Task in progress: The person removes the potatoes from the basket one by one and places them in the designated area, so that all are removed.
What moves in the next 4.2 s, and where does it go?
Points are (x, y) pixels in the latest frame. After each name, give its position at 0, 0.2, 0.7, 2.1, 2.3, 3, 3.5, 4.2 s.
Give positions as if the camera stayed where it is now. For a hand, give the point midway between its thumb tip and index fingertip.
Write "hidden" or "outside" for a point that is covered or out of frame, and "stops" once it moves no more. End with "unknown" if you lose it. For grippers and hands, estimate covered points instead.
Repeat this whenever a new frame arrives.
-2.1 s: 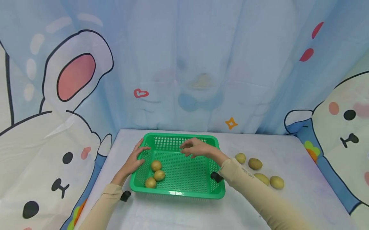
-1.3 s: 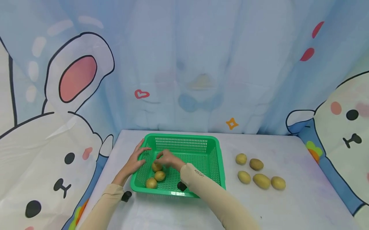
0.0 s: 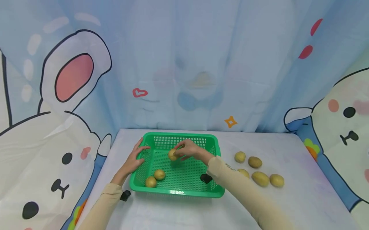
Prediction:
small yellow potato: (173, 155) (186, 150) (232, 135) (257, 152) stops
right hand: (184, 151) (198, 146) (243, 132) (268, 150) (270, 149) (238, 133) (194, 142) (171, 165)

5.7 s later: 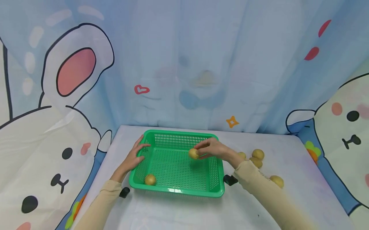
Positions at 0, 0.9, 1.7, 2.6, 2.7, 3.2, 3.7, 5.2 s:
small yellow potato: (194, 154) (257, 182) (255, 195) (252, 201) stops
right hand: (205, 150) (267, 177) (265, 189) (244, 152) (235, 148) (193, 145) (167, 154) (161, 172)

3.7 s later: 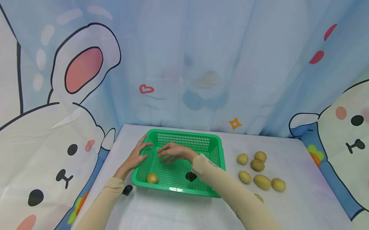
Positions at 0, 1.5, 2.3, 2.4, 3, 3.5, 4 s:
small yellow potato: (152, 179) (152, 179) (155, 177) (158, 174) (192, 156) (245, 167) (276, 191)
right hand: (169, 153) (163, 172) (165, 170) (167, 168) (203, 151) (253, 161) (285, 185)

